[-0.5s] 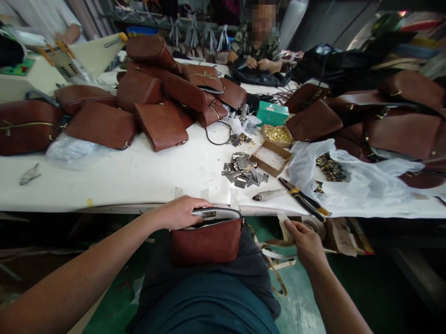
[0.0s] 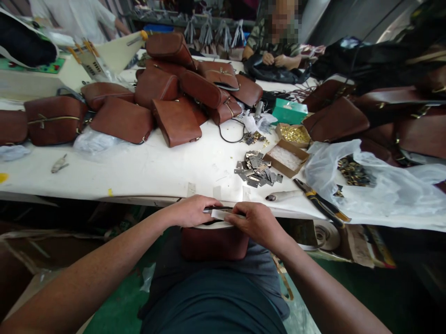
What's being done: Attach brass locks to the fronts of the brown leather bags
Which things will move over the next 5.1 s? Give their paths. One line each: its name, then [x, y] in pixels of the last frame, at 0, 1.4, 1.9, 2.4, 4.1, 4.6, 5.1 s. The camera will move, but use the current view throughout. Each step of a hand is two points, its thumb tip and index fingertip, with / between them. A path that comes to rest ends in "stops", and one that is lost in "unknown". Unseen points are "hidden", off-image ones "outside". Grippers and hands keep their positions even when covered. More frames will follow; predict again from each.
brown leather bag: [214, 241] [212, 248] [219, 242] [217, 241] [309, 186] [404, 89] [404, 89]
strip of tape with paper backing: [220, 215] [295, 236] [282, 255] [287, 248] [291, 235] stops
left hand: [213, 218]/[226, 211] [225, 217]/[224, 217] [229, 218]/[226, 215] [227, 226]/[225, 224] unknown
right hand: [227, 216]/[233, 221] [232, 219]/[233, 225] [286, 232]/[287, 246] [295, 215]/[290, 227] [432, 177]/[403, 176] [334, 81]/[333, 84] [211, 151]/[212, 148]

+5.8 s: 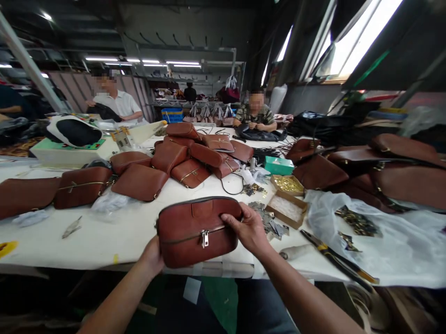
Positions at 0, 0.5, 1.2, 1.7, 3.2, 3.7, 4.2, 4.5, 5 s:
brown leather bag: [199, 232] [210, 234] [204, 231] stops
brass lock: hidden hidden [248, 187] [255, 192] [231, 280] [229, 287] [223, 275] [216, 277] [222, 306]
left hand: [162, 221]/[175, 224] [195, 227]/[198, 209] [196, 238]/[201, 227] [233, 270]/[237, 264] [226, 287]/[239, 269] [221, 286]/[231, 270] [213, 280]/[220, 262] [214, 277]/[217, 264] [220, 298]/[213, 297]
right hand: [221, 218]/[225, 220] [230, 235]/[227, 226] [250, 193]/[248, 189] [253, 196]/[251, 197] [235, 285]/[233, 266] [234, 288]/[231, 279] [228, 279]/[228, 281] [220, 284]/[221, 285] [226, 310]/[226, 310]

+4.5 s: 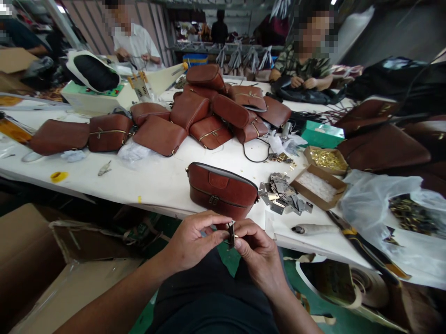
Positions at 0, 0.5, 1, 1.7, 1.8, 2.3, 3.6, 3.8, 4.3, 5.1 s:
brass lock: [231, 234] [235, 260] [246, 259] [239, 239] [241, 238] [244, 240] [233, 196] [234, 196] [231, 191] [231, 193]
left hand: [229, 234]/[233, 223] [233, 252]/[226, 250] [241, 254]/[240, 255] [232, 236]/[237, 229] [232, 241]/[235, 228] [242, 251]/[247, 252] [215, 186]/[218, 188] [217, 186]/[223, 190] [213, 193]/[227, 192] [218, 195]/[232, 188]
right hand: [235, 241]/[235, 242] [238, 264]/[238, 264] [250, 264]/[250, 263] [246, 244]/[244, 243] [247, 242]/[245, 240] [247, 244]/[247, 245] [235, 200]/[235, 201] [236, 199]/[235, 199] [233, 194]/[232, 197] [232, 197]/[231, 200]

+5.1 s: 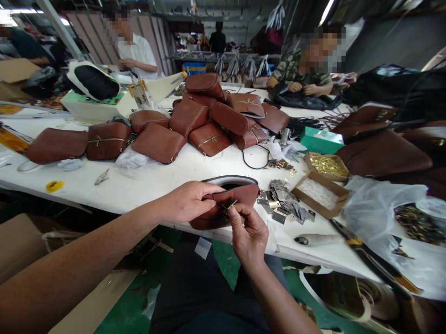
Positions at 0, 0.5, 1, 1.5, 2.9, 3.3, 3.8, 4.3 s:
brown leather bag: [223, 203] [222, 203] [222, 205] [221, 204] [227, 201] [224, 211] [225, 232] [223, 271]
brass lock: [231, 205] [231, 204] [231, 204] [229, 203] [228, 202] [229, 225] [227, 236] [222, 230]
left hand: [217, 208]/[232, 200] [218, 209]/[235, 200] [218, 209]/[231, 206] [218, 207]/[221, 207] [221, 214]/[225, 201] [223, 221]/[226, 217] [220, 229]/[226, 225] [218, 231]/[223, 222]
right hand: [232, 210]/[231, 212] [233, 209]/[231, 213] [233, 207]/[234, 212] [231, 201]/[234, 206] [221, 209]/[229, 209] [239, 218]/[234, 204] [234, 233]/[228, 225] [242, 231]/[245, 221]

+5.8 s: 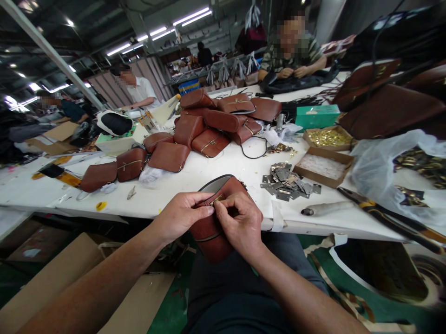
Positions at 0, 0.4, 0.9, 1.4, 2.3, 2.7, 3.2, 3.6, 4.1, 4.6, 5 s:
brown leather bag: [220, 223] [214, 185] [226, 200] [249, 216] [237, 218] [234, 220] [236, 221] [237, 219] [236, 215] stops
small metal backing plate: hidden hidden hidden hidden hidden hidden hidden hidden [284, 189] [257, 222] [257, 222]
left hand: [217, 210]/[222, 196] [202, 203]/[215, 190] [221, 220]/[221, 219] [259, 265]/[272, 258] [252, 224]/[251, 225] [248, 243]/[256, 223] [248, 242]/[259, 227] [248, 240]/[257, 225] [247, 239]/[253, 226] stops
right hand: [220, 200]/[220, 212] [212, 204]/[216, 204] [227, 212]/[228, 216] [278, 226]/[275, 230] [271, 222]/[266, 225] [266, 222]/[265, 226] [289, 221]/[288, 225] [284, 197]/[282, 195] [285, 191]/[285, 192] [257, 222]/[260, 218] [256, 219]/[262, 220]

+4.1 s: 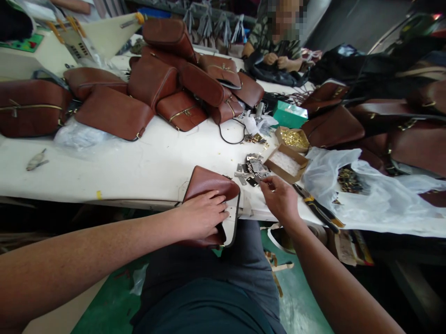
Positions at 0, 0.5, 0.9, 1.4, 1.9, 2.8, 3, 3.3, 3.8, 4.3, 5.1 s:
brown leather bag: [210, 204] [209, 203] [208, 204] [209, 203] [209, 203] [208, 203] [208, 204] [208, 204] [209, 206] [242, 262] [242, 244]
small metal backing plate: [261, 181] [231, 212] [231, 212] [229, 211] [228, 211] [230, 211] [230, 212] [230, 213] [231, 215] [228, 215] [223, 215]
awl-like hand tool: [282, 200] [282, 200] [282, 200] [282, 200] [275, 198] [246, 196] [257, 193] [246, 195] [244, 242] [248, 217] [245, 198]
right hand: [261, 183]/[261, 184] [232, 213]/[234, 208] [231, 209]/[235, 210] [233, 209]/[234, 208] [278, 204]/[270, 195] [240, 177]/[243, 192] [251, 179]/[251, 194] [235, 186]/[238, 200] [233, 224]/[236, 230] [250, 237]/[250, 236] [243, 188]/[245, 203]

